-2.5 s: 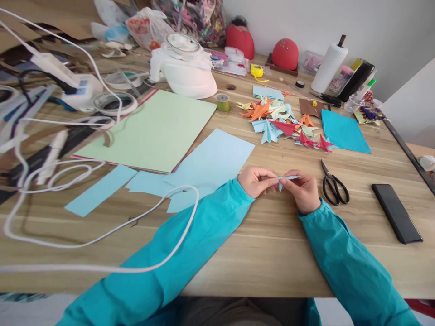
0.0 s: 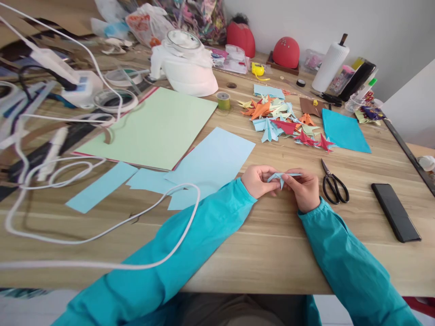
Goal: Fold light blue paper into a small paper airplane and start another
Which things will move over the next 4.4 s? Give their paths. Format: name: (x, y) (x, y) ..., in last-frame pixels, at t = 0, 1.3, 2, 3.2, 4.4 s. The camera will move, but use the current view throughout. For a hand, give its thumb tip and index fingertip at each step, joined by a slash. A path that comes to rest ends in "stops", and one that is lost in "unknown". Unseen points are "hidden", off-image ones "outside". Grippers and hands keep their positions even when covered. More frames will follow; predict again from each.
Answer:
left hand: (285, 188)/(283, 177) (288, 189)/(284, 178) (283, 176)/(285, 177) stops

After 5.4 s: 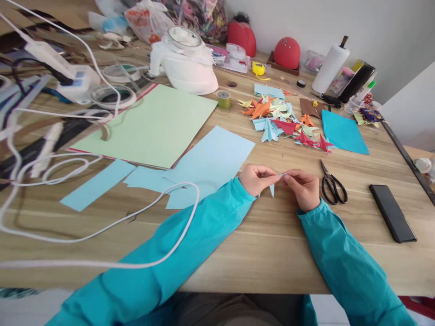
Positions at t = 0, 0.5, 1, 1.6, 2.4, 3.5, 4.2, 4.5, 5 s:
small light blue paper airplane: (273, 186) (271, 187) (271, 188) (272, 190) (272, 190) (274, 191) (276, 190) (274, 176) (273, 176)

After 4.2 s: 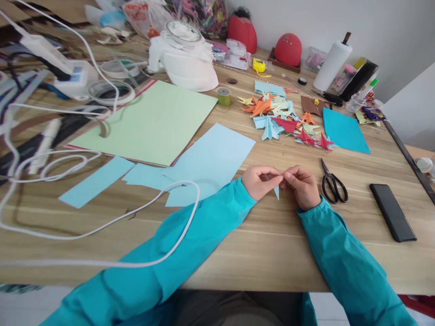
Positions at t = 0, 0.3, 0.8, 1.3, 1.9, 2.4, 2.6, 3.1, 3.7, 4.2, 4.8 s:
small light blue paper airplane: (277, 188) (274, 175) stops

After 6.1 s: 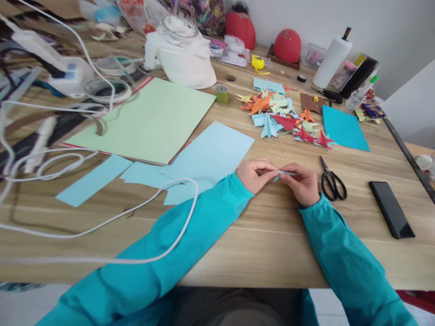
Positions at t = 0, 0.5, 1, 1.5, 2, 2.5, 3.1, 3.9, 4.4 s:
left hand: (281, 172)/(280, 174) (280, 174)/(278, 178) (281, 175)/(280, 172) (282, 172)/(278, 176) (281, 168)/(274, 171) (280, 166)/(272, 170) (278, 169)/(270, 175) (284, 179)/(280, 172) (281, 174)/(277, 170)
right hand: (279, 176)/(281, 173) (279, 177)/(281, 180) (280, 175)/(279, 173) (278, 177)/(282, 174) (289, 167)/(288, 175) (293, 164)/(289, 174) (276, 179)/(275, 176) (278, 176)/(279, 174) (281, 175)/(281, 174)

